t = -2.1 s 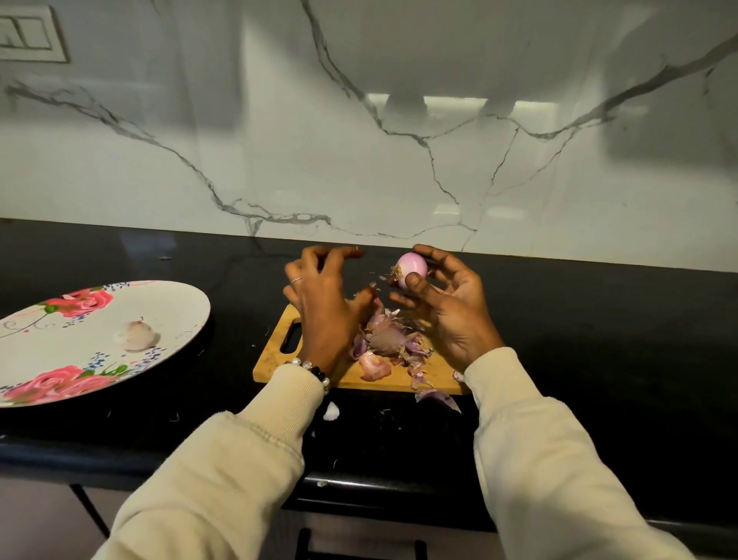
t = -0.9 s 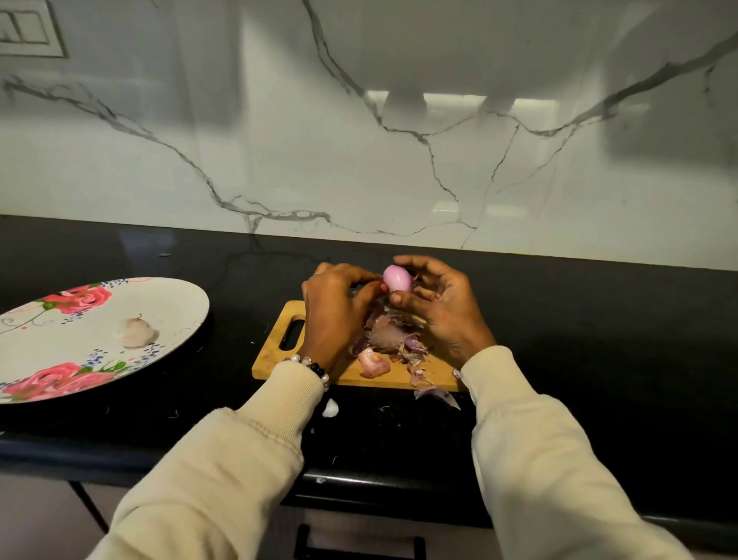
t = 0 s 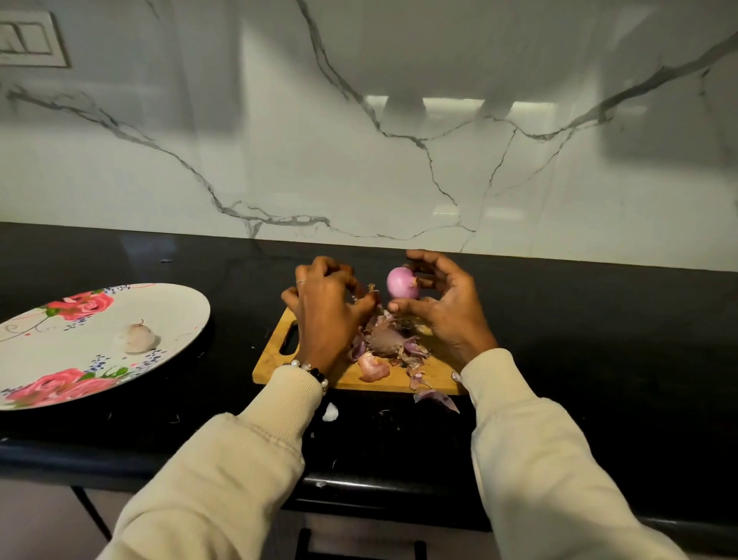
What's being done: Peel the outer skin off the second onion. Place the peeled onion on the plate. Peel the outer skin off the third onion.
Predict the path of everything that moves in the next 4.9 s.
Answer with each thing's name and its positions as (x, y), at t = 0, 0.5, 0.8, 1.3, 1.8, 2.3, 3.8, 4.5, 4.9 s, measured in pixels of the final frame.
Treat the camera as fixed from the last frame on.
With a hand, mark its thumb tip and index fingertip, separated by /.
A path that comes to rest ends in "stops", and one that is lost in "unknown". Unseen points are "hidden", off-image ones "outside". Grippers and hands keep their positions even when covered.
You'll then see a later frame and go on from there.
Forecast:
small peeled purple onion: (402, 283) (405, 290) (412, 302) (416, 321) (414, 312) (179, 308) (160, 317) stops
small red onion with pointed tip: hidden (370, 306) (370, 306) (370, 306) (370, 306) (370, 306) (370, 306) (367, 307) (378, 285)
left hand: (372, 293)/(362, 285) (366, 286)/(359, 258) (364, 297)/(358, 263) (400, 321)/(399, 306) (358, 305)/(360, 262) (60, 322)/(83, 310) (308, 305)/(317, 295) (372, 313)/(369, 290) (375, 303)/(371, 272)
right hand: (388, 308)/(408, 255) (390, 315)/(409, 259) (396, 324)/(415, 271) (398, 344)/(413, 303) (398, 330)/(414, 289) (171, 332)/(171, 274) (420, 284)/(419, 272) (378, 313)/(369, 295) (376, 295)/(375, 269)

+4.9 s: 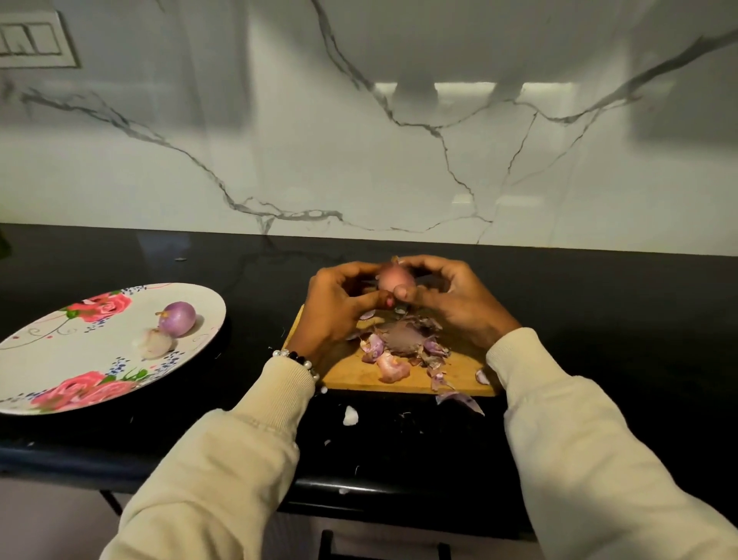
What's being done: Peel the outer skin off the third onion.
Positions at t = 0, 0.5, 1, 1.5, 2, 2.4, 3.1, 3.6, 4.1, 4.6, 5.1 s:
small red onion with pointed tip: (395, 282) (413, 299) (411, 300) (414, 289) (410, 294) (412, 297) (418, 285) (411, 284) (404, 287) (406, 283) (410, 279)
left hand: (393, 301)/(388, 269) (373, 286)/(381, 284) (393, 296)/(394, 289) (388, 290)/(382, 282) (398, 300)/(393, 288) (399, 303)/(396, 295) (390, 294)/(386, 294) (398, 291)/(397, 284) (396, 291)/(400, 281) (386, 291)/(391, 289) (377, 272)/(376, 288)
right hand: (394, 293)/(393, 265) (411, 319)/(408, 279) (411, 327)/(407, 283) (412, 315)/(412, 271) (407, 321)/(408, 276) (409, 324)/(409, 281) (415, 304)/(423, 268) (411, 304)/(416, 267) (404, 310)/(409, 269) (404, 304)/(412, 265) (409, 299)/(416, 260)

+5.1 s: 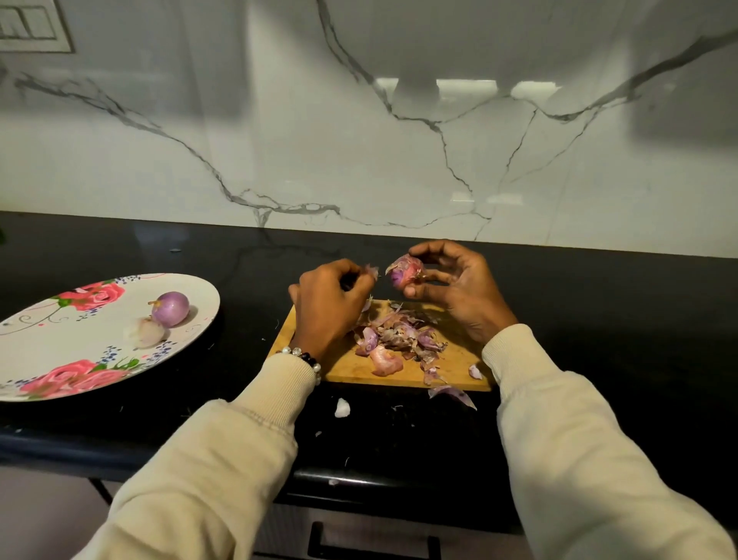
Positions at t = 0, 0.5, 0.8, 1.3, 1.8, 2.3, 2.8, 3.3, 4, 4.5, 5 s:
small red onion with pointed tip: (406, 272) (402, 279) (404, 278) (401, 281) (401, 287) (402, 281) (402, 289) (396, 291) (403, 276) (401, 289) (398, 291)
left hand: (373, 266)/(372, 281) (380, 278)/(381, 269) (365, 260)/(363, 260) (379, 275)/(376, 265) (378, 286)/(377, 287) (371, 276)/(375, 263) (387, 286)/(388, 273) (390, 288)/(374, 290) (363, 268)/(366, 264) (388, 286)/(389, 273) (385, 281)/(377, 281)
right hand: (404, 293)/(412, 254) (402, 301)/(406, 260) (405, 299)/(408, 260) (402, 303)/(403, 259) (404, 311)/(397, 269) (406, 302)/(399, 261) (408, 305)/(395, 268) (404, 305)/(391, 269) (414, 293)/(403, 253) (409, 302)/(396, 264) (409, 304)/(397, 267)

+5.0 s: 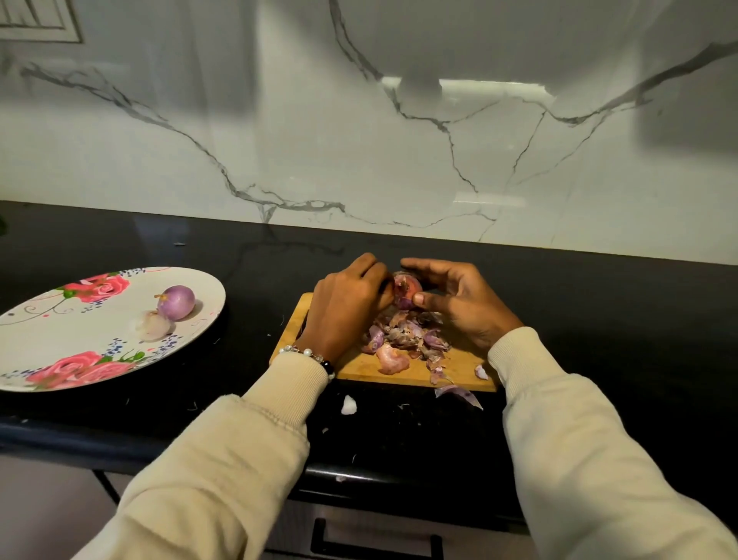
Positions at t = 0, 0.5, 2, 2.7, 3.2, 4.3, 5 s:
small red onion with pointed tip: (405, 290) (407, 293) (411, 275) (413, 289) (412, 301) (409, 293) (416, 277)
left hand: (392, 280)/(384, 279) (391, 292)/(383, 288) (371, 261)/(362, 268) (398, 287)/(402, 272) (397, 292)/(403, 281) (388, 287)/(387, 285) (384, 262)/(377, 265)
right hand: (414, 303)/(404, 266) (415, 302)/(404, 267) (421, 290)/(416, 242) (410, 309)/(405, 259) (413, 309)/(398, 278) (411, 306)/(399, 266) (419, 293)/(411, 248)

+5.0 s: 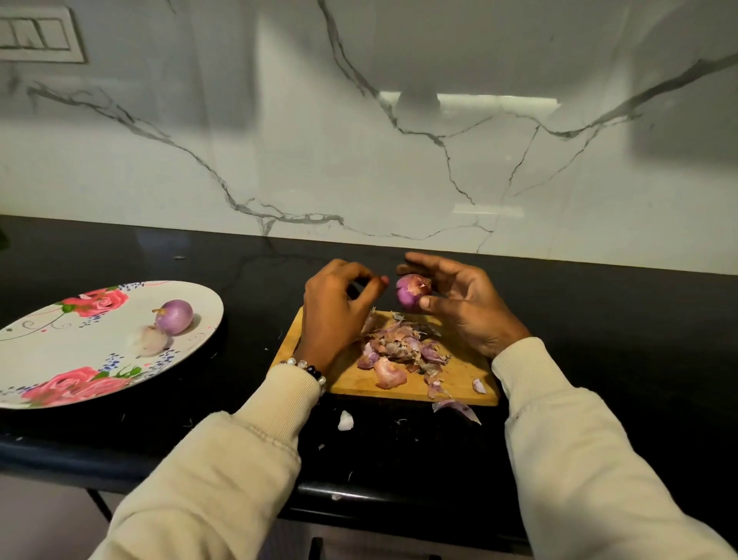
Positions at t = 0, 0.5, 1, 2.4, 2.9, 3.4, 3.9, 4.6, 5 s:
small red onion with pointed tip: (413, 290) (409, 309) (405, 303) (412, 295) (409, 309) (408, 307) (408, 301) (411, 292) (412, 297)
left hand: (381, 276)/(375, 279) (394, 304)/(400, 289) (389, 297)/(384, 293) (386, 278)/(386, 267) (401, 310)/(405, 296) (402, 303)/(393, 292) (392, 297)/(393, 295) (364, 277)/(365, 287) (392, 286)/(395, 278)
right hand: (417, 306)/(408, 261) (413, 321)/(402, 267) (408, 320)/(405, 262) (419, 313)/(414, 254) (418, 325)/(409, 261) (415, 324)/(412, 259) (413, 319)/(412, 255) (419, 310)/(422, 245) (417, 315)/(418, 245)

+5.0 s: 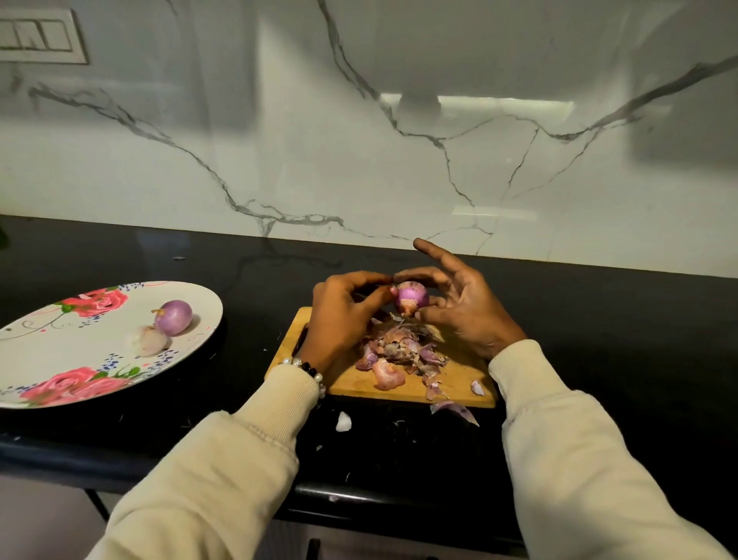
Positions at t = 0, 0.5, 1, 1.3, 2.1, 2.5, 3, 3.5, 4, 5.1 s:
small red onion with pointed tip: (411, 298) (409, 297) (406, 299) (410, 291) (405, 299) (415, 283) (409, 294) (413, 282) (411, 292) (408, 295)
left hand: (391, 287)/(394, 280) (388, 296)/(396, 301) (380, 296)/(392, 304) (391, 289)/(399, 292) (384, 301)/(384, 304) (367, 291)/(369, 291) (391, 296)/(400, 296) (367, 287)/(373, 299) (387, 273)/(380, 295) (369, 303)/(370, 289)
right hand: (416, 316)/(416, 247) (422, 298)/(416, 251) (417, 291)/(408, 257) (422, 287)/(406, 271) (395, 320)/(395, 278) (407, 306)/(414, 264) (401, 317)/(403, 277) (405, 306)/(411, 264) (407, 316)/(406, 267) (410, 317)/(406, 265)

